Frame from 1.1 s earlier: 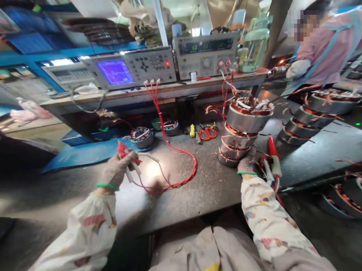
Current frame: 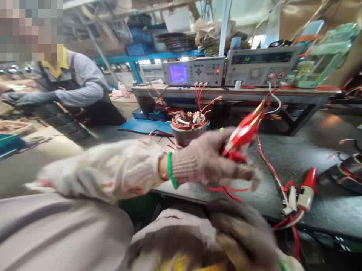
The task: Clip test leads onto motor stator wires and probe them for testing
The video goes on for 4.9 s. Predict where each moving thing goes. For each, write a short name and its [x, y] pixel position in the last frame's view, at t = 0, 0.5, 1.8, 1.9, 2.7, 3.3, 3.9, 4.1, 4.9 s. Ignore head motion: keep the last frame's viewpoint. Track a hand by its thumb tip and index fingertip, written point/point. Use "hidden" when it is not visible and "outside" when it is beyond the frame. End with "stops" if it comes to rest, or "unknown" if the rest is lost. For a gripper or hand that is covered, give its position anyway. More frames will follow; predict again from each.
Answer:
red alligator clip with white sleeve: hidden [159, 158] [148, 102] [148, 101] [146, 104] [136, 125] [143, 139] stops
red alligator clip with long white sleeve: hidden [170, 163] [181, 132] [181, 132] [181, 132] [181, 132] [203, 174] [198, 168] [195, 168]
red alligator clip with white sleeve: hidden [197, 189] [219, 120] [220, 118] [217, 109] [214, 136] [207, 174] [203, 166] [213, 122]
right hand: [213, 212]/[211, 199] [190, 185]/[188, 169] unknown

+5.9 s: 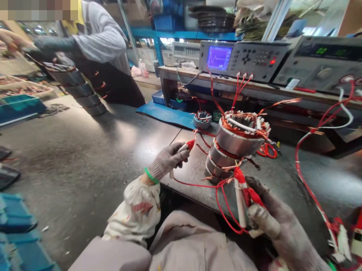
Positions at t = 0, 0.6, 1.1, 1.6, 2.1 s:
red alligator clip with white sleeve: [188, 147] [187, 136] stops
red alligator clip with long white sleeve: [239, 187] [237, 196] stops
red alligator clip with white sleeve: [255, 199] [250, 200] [258, 152] [259, 155] [265, 161]
left hand: [192, 152]/[187, 155] [192, 138]/[188, 145] [193, 139]/[187, 146] [192, 138]/[187, 144] [190, 144]/[185, 150]
right hand: [247, 203]/[241, 186] [241, 201]/[233, 195] [252, 153]/[255, 149] [254, 152]/[254, 150] [255, 168]/[256, 164]

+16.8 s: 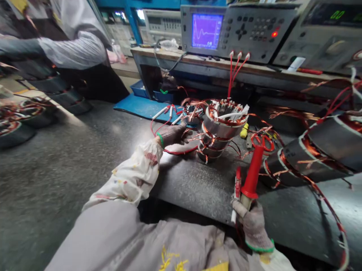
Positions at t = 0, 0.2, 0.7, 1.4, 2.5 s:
large red high-voltage probe: [253, 175] [256, 178] [262, 186] [250, 176] [229, 183]
red return clip with white sleeve: [237, 187] [239, 188] [238, 198] [199, 148] [191, 156]
right hand: [232, 199]/[236, 199] [232, 199]/[236, 198] [231, 220]/[235, 212] [273, 221]/[278, 198] [250, 217]/[253, 197]

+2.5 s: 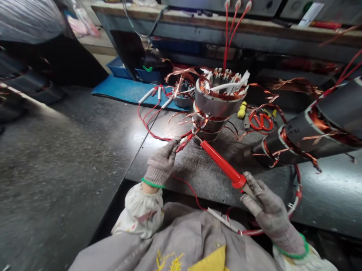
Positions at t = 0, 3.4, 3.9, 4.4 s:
red return clip with white sleeve: [184, 141] [228, 160] stops
small copper-wound stator: [219, 95] hidden hidden [171, 162]
small copper-wound stator: [210, 119] [222, 110] [247, 104] [248, 107]
right hand: [246, 196]/[250, 178] [219, 99]/[225, 101] [228, 116]/[227, 103] [200, 132]/[200, 127]

